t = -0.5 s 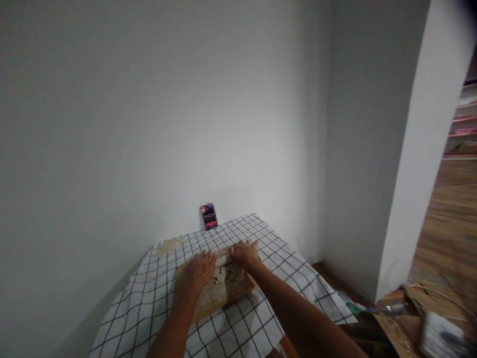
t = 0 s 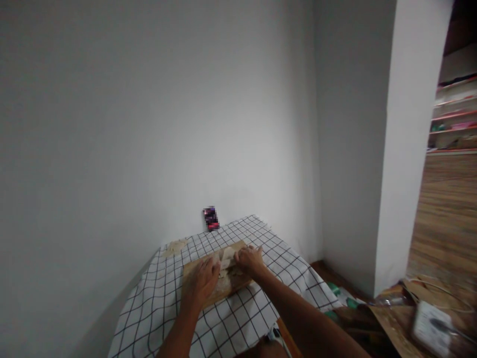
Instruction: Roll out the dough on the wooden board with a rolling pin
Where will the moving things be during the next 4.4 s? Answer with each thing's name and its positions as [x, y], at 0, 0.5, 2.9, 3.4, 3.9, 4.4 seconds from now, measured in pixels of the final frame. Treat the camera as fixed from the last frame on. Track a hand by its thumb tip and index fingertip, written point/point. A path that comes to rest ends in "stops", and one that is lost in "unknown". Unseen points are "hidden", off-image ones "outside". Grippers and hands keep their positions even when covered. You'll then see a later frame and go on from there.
wooden rolling pin: [227, 265] [229, 276] [226, 252] [229, 255] [230, 260] [232, 269]
large cracked piece of dough: [228, 259] [225, 262] [232, 270] [232, 268] [233, 266] [230, 259]
left hand: [218, 264]/[216, 261] [217, 277]/[213, 269] [217, 237]/[213, 241] unknown
right hand: [236, 254]/[238, 258] [239, 260]/[240, 266] [234, 235]/[238, 238] [237, 242]/[238, 245] [239, 251]/[240, 256] [240, 259]/[241, 264]

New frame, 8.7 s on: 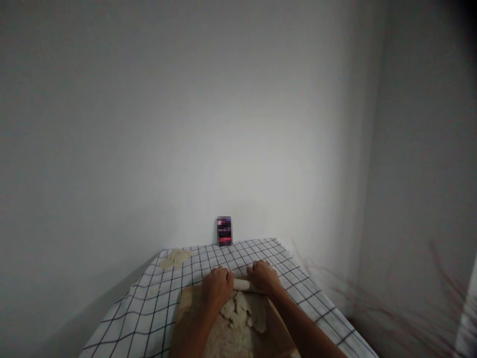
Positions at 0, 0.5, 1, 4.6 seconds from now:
wooden rolling pin: [241, 285] [243, 285] [263, 276] [243, 326]
large cracked piece of dough: [244, 308] [244, 308] [254, 308] [239, 302]
left hand: [228, 272]/[229, 280] [231, 288]/[234, 290] [266, 323]/[265, 301] [225, 332]/[227, 308]
right hand: [250, 268]/[253, 272] [249, 286]/[257, 284] [268, 280]/[278, 289] [260, 312]/[255, 314]

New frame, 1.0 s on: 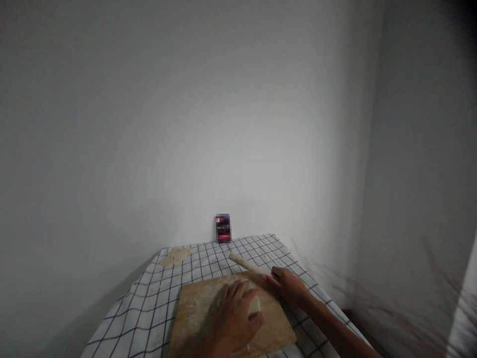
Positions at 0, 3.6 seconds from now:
wooden rolling pin: [259, 271] [239, 319]
large cracked piece of dough: [251, 302] [237, 297]
left hand: [261, 315]/[261, 295] [222, 325]/[224, 302]
right hand: [265, 275]/[274, 283] [256, 306]/[251, 307]

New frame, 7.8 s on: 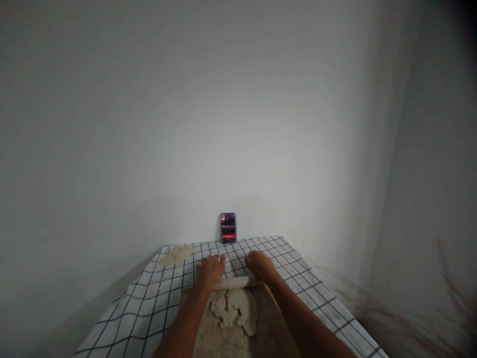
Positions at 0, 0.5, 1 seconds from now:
wooden rolling pin: [235, 282] [238, 290] [242, 312]
large cracked piece of dough: [236, 307] [236, 309] [240, 295]
right hand: [248, 258]/[250, 261] [252, 270]/[253, 274] [262, 298]/[259, 300]

